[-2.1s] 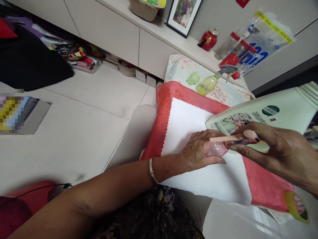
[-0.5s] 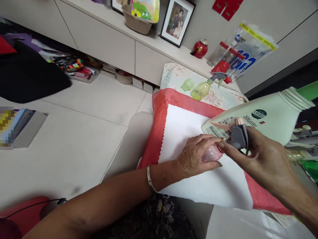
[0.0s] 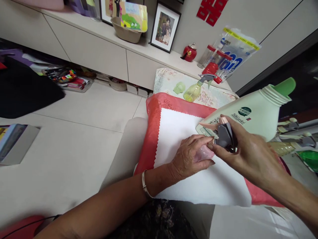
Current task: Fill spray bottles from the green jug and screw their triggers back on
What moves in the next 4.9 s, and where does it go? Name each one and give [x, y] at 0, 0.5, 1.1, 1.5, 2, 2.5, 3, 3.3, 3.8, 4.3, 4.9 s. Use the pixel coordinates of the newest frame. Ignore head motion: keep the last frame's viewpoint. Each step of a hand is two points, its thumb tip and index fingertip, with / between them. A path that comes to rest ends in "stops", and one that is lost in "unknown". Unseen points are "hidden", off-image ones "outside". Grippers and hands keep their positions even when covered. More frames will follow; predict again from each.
right hand: [214, 139]/[220, 117] [226, 156]/[226, 142] [216, 149]/[214, 137] [212, 148]/[216, 140] [217, 150]/[216, 137] [215, 151]/[213, 136] [211, 149]/[216, 139] [219, 152]/[214, 139] [215, 151]/[214, 137] [211, 149]/[215, 139] [213, 149]/[214, 137]

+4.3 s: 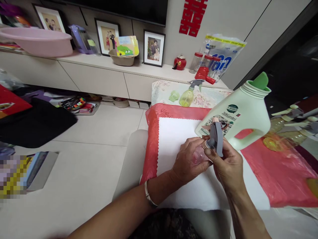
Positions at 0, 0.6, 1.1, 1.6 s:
pink spray bottle: [199, 155] [199, 155] [216, 156] [217, 157]
grey and pink spray trigger: [216, 137] [215, 138] [260, 132] [262, 134]
left hand: [212, 162]/[207, 141] [211, 162]/[206, 141] [211, 161]/[205, 142] [219, 180]/[212, 143]
right hand: [205, 150]/[207, 140] [206, 150]/[206, 138] [247, 148]/[244, 137] [237, 159]/[231, 138]

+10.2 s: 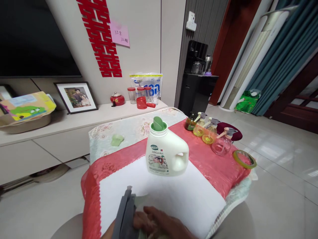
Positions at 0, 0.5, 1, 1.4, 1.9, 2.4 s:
yellow-green spray bottle: hidden [167, 219] [166, 213] [165, 208] [158, 197] [139, 180]
grey and green spray trigger: hidden [93, 180] [111, 162] stops

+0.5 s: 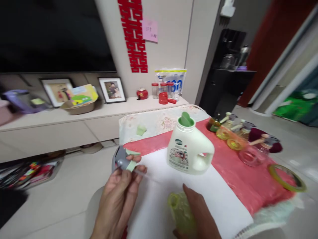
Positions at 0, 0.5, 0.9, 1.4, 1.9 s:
yellow-green spray bottle: [183, 214] [182, 207] [181, 203] [177, 190] [159, 170]
grey and green spray trigger: [124, 160] [135, 148] stops
left hand: [131, 167]/[129, 159] [139, 149]/[138, 148] [148, 156]/[148, 155] [183, 213]/[182, 171] [165, 175]/[157, 158]

